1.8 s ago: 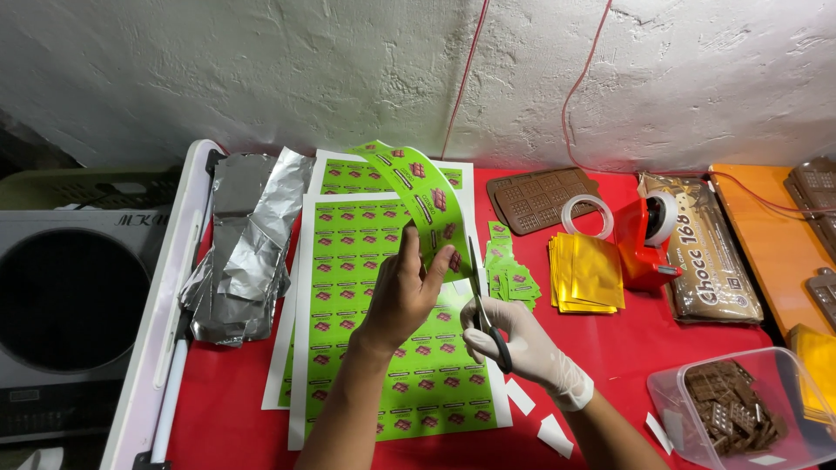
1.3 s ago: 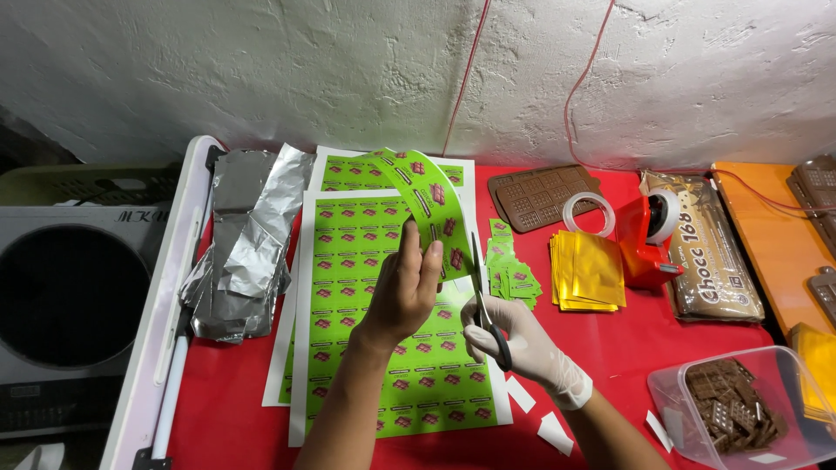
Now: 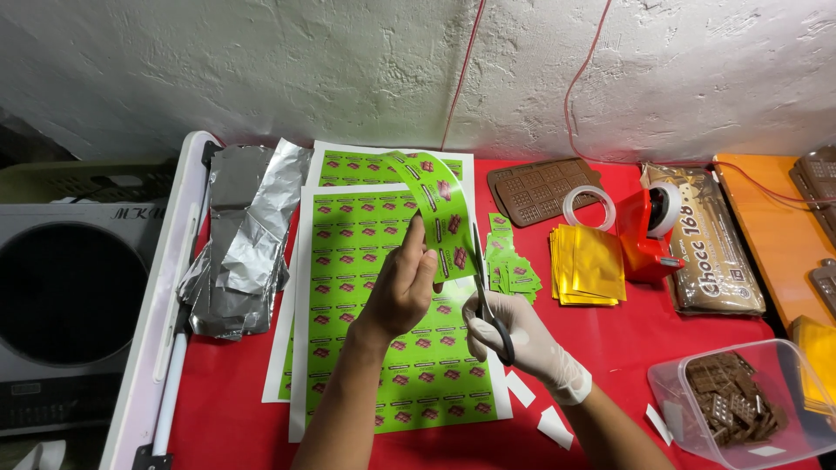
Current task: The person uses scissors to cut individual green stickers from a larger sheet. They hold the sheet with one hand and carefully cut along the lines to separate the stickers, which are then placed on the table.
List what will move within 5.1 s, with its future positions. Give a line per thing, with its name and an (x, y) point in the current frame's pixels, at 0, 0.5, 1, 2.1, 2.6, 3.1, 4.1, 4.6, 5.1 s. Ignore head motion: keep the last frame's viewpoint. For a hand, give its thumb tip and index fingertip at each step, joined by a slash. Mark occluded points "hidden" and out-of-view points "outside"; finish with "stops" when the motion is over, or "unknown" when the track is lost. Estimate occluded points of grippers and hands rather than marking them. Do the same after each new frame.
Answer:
green sticker strip: (439, 198) (444, 203) (444, 203) (455, 208) (446, 208) (450, 209) (459, 215) (468, 223) (469, 223)
black-handled scissors: (485, 304) (487, 301) (486, 299) (496, 296) (488, 300) (494, 301) (497, 300) stops
left hand: (428, 252)/(423, 219) (432, 255)/(425, 217) (433, 253)/(427, 215) (441, 262)/(438, 219) (431, 239)/(423, 205) (434, 247)/(428, 210) (439, 251)/(440, 214) (445, 255)/(449, 219) (446, 256)/(449, 216)
right hand: (464, 324)/(466, 335) (467, 325)/(470, 336) (464, 322)/(470, 334) (473, 312)/(475, 327) (467, 321)/(471, 338) (468, 318)/(478, 342) (471, 317)/(477, 338) (479, 314)/(480, 333) (479, 316)/(479, 335)

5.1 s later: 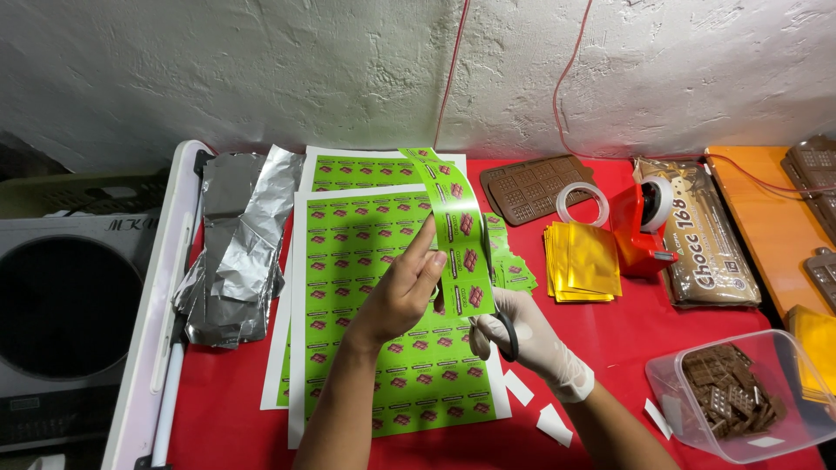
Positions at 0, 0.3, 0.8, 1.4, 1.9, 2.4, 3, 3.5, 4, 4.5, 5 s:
green sticker strip: (458, 225) (458, 223) (447, 219) (428, 209) (499, 249) (483, 247) (477, 247) (439, 214) (411, 177) (405, 180) (425, 182)
black-handled scissors: (494, 299) (493, 297) (490, 318) (516, 291) (535, 251) (511, 269) (501, 269) (513, 280) (509, 318) (536, 312) (524, 316)
left hand: (436, 259)/(439, 218) (434, 257)/(437, 217) (425, 253)/(429, 210) (407, 247)/(400, 204) (469, 289)/(486, 230) (447, 258)/(460, 221) (450, 276)/(453, 222) (421, 239)/(405, 181) (395, 214)/(374, 163) (388, 206)/(365, 159) (408, 213)/(383, 163)
right hand: (471, 317)/(472, 336) (469, 320)/(470, 333) (454, 358)/(445, 296) (515, 325)/(488, 300) (500, 287)/(504, 251) (478, 302)/(476, 275) (479, 302)/(475, 266) (513, 300)/(489, 284) (532, 356)/(497, 348) (575, 353)/(520, 344) (561, 353)/(519, 352)

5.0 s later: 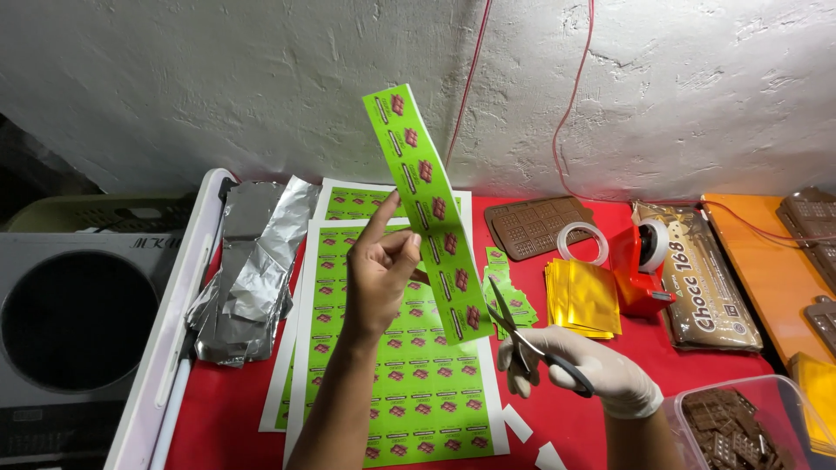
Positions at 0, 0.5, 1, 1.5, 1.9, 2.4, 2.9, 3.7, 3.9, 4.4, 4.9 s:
green sticker strip: (432, 213) (472, 229) (469, 230) (467, 229) (464, 229) (466, 233) (467, 236) (471, 239) stops
black-handled scissors: (521, 339) (517, 312) (511, 315) (503, 317) (499, 316) (508, 316) stops
left hand: (416, 240)/(395, 194) (453, 255)/(437, 203) (450, 254)/(436, 203) (446, 255)/(436, 203) (444, 253)/(435, 199) (449, 256)/(434, 204) (450, 257)/(436, 208) (451, 259)/(440, 207) stops
right hand: (554, 374)/(517, 377) (522, 341)/(483, 327) (511, 341)/(473, 310) (503, 347)/(476, 344) (496, 349)/(484, 355) (511, 346)/(481, 351) (513, 352)/(475, 341) (514, 351)/(479, 344) (507, 350)/(478, 346) (506, 345)/(480, 341) (501, 345)/(475, 335)

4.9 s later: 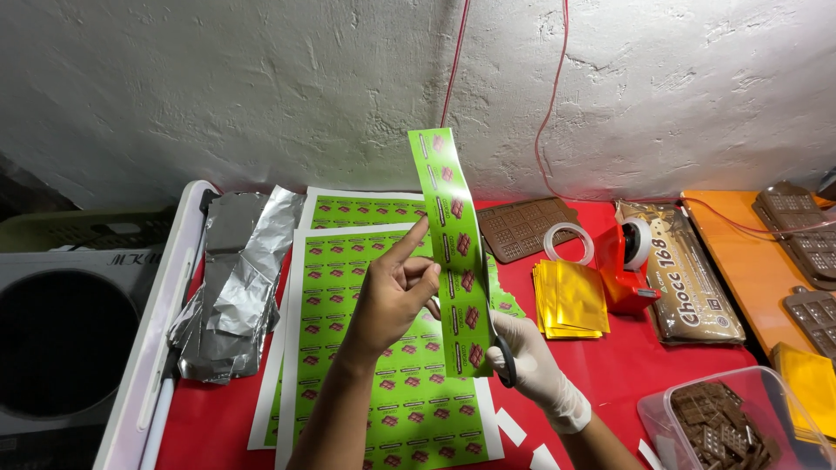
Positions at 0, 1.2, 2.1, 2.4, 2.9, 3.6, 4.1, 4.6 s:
green sticker strip: (457, 247) (461, 253) (464, 257) (464, 257) (463, 257) (465, 265) (454, 267) (461, 271)
right hand: (489, 352)/(463, 341) (495, 351)/(453, 316) (500, 348)/(455, 317) (495, 350)/(457, 321) (494, 350)/(455, 317) (493, 350)/(457, 319) (485, 351)/(452, 330) (492, 353)/(453, 321)

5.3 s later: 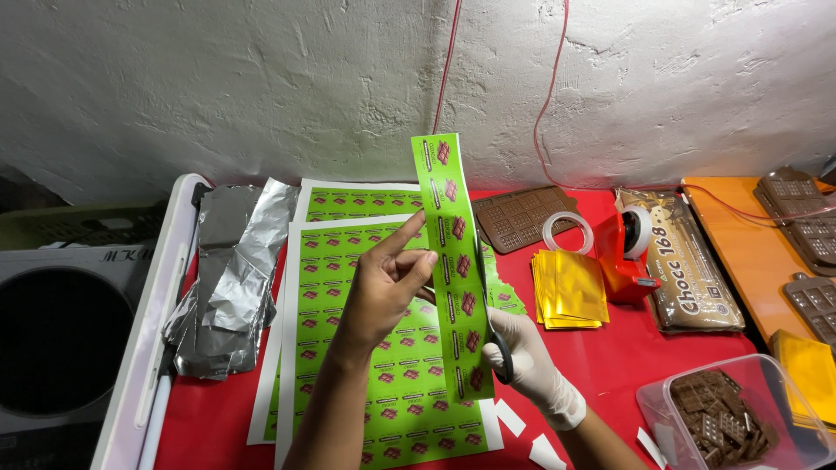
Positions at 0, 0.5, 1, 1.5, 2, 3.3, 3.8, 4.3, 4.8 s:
green sticker strip: (456, 265) (462, 270) (461, 271) (463, 275) (466, 278) (456, 286) (456, 288) (461, 292) (462, 293)
left hand: (433, 259)/(423, 210) (440, 263)/(431, 215) (439, 263)/(432, 218) (442, 267)/(434, 219) (446, 267)/(437, 221) (428, 251)/(424, 218) stops

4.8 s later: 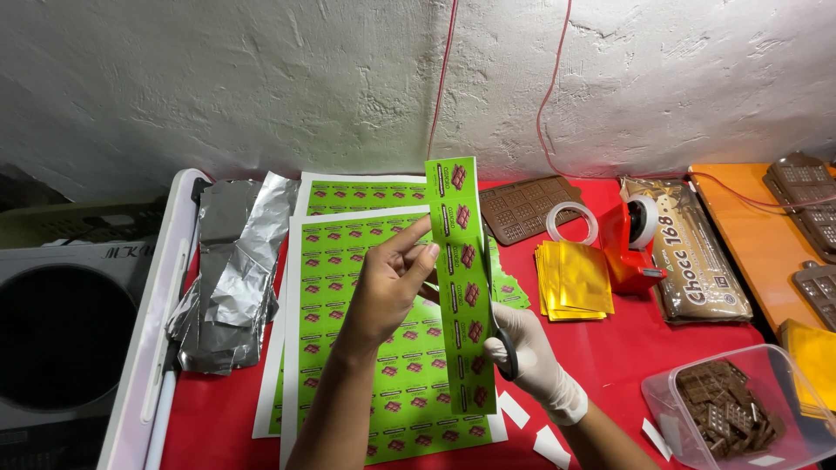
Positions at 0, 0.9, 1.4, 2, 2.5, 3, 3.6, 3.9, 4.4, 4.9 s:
green sticker strip: (464, 287) (470, 293) (468, 294) (472, 299) (471, 299) (473, 303) (468, 304) stops
left hand: (434, 251)/(428, 213) (443, 257)/(436, 217) (442, 258)/(436, 218) (447, 266)/(442, 225) (445, 265)/(439, 222) (448, 269)/(441, 225) (442, 255)/(433, 221) stops

